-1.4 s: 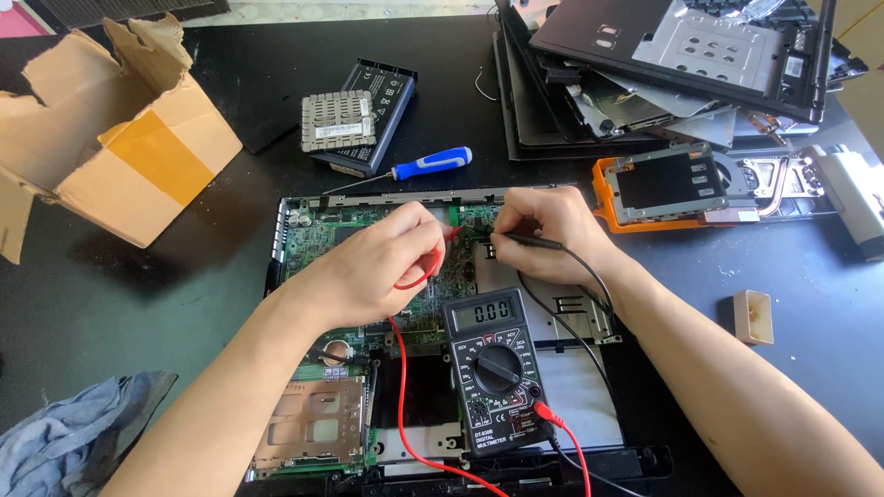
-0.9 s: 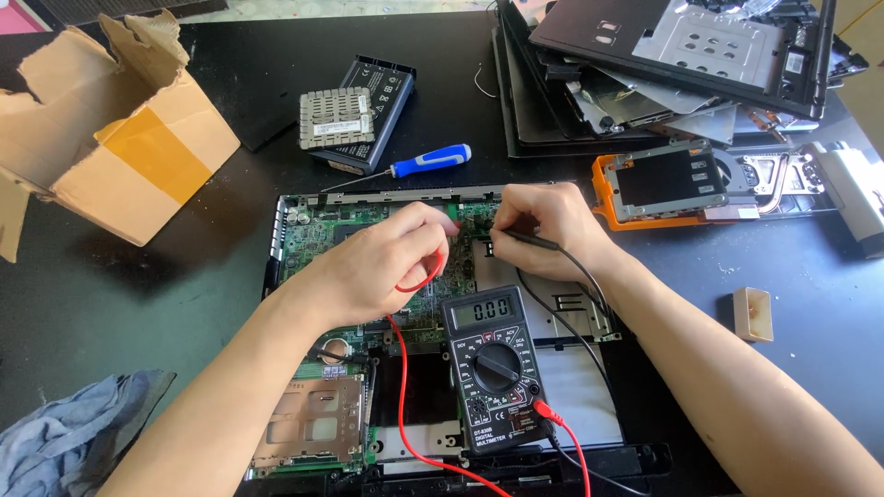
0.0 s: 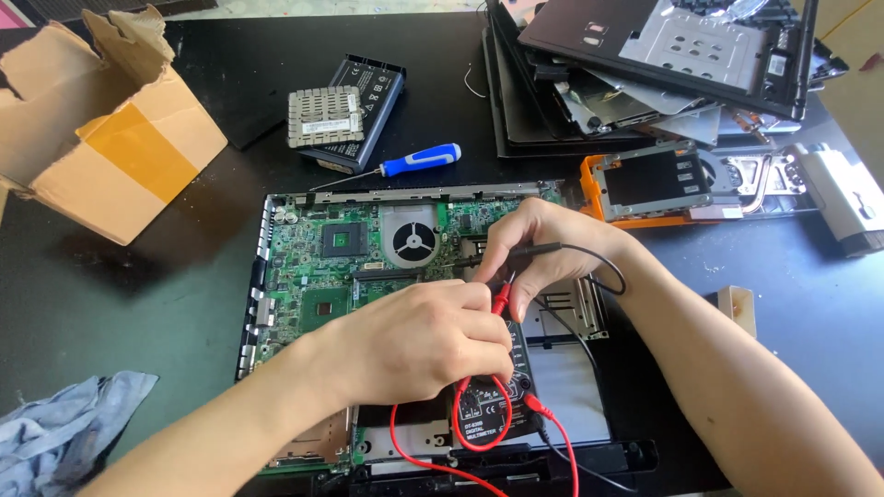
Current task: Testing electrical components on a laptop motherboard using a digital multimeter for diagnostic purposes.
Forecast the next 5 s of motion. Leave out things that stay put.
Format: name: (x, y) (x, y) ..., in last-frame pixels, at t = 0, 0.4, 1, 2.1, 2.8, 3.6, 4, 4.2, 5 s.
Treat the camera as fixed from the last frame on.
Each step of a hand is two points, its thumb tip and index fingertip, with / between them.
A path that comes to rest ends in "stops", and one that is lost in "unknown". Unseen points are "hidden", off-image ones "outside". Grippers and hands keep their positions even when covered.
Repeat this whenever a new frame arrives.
red test probe with lead: (497, 304) (457, 282) (455, 356) (442, 240) stops
black test probe with lead: (526, 251) (530, 253) (536, 258) (520, 242) (518, 242) (515, 240) (518, 232) stops
left hand: (497, 359)/(497, 370) (486, 354)/(474, 350) (500, 368)/(478, 384) (452, 245)/(437, 261) (434, 244)/(429, 256) (436, 249)/(431, 259) (435, 249)/(430, 257) (435, 242)/(430, 254) (441, 247)/(433, 254)
right hand: (521, 319)/(477, 288) (530, 324)/(486, 289) (529, 325)/(489, 295) (486, 245)/(502, 242) (482, 245)/(499, 240) (479, 239)/(499, 238) (485, 231)/(503, 232) stops

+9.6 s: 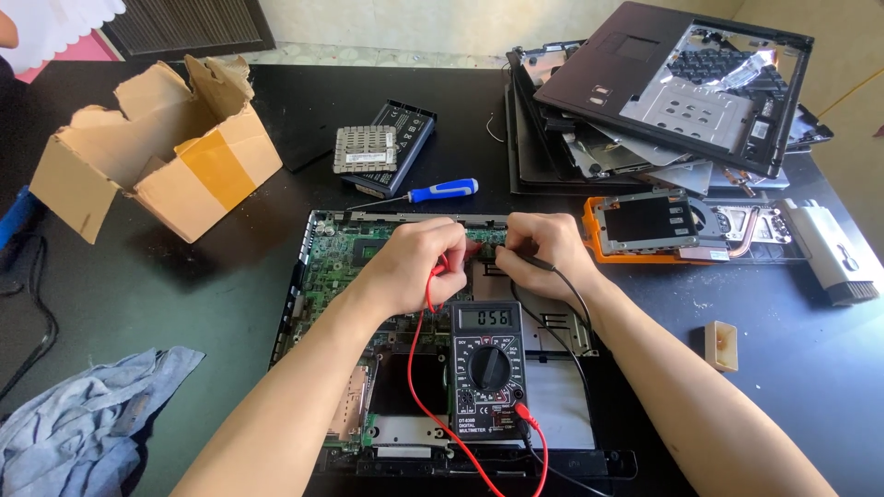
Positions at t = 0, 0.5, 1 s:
red test probe with lead: (454, 258) (455, 256) (435, 239)
left hand: (455, 267)/(450, 272) (455, 267)/(450, 271) (440, 250)/(430, 256)
right hand: (497, 247)/(512, 259) (496, 247)/(511, 259) (490, 247)/(495, 245)

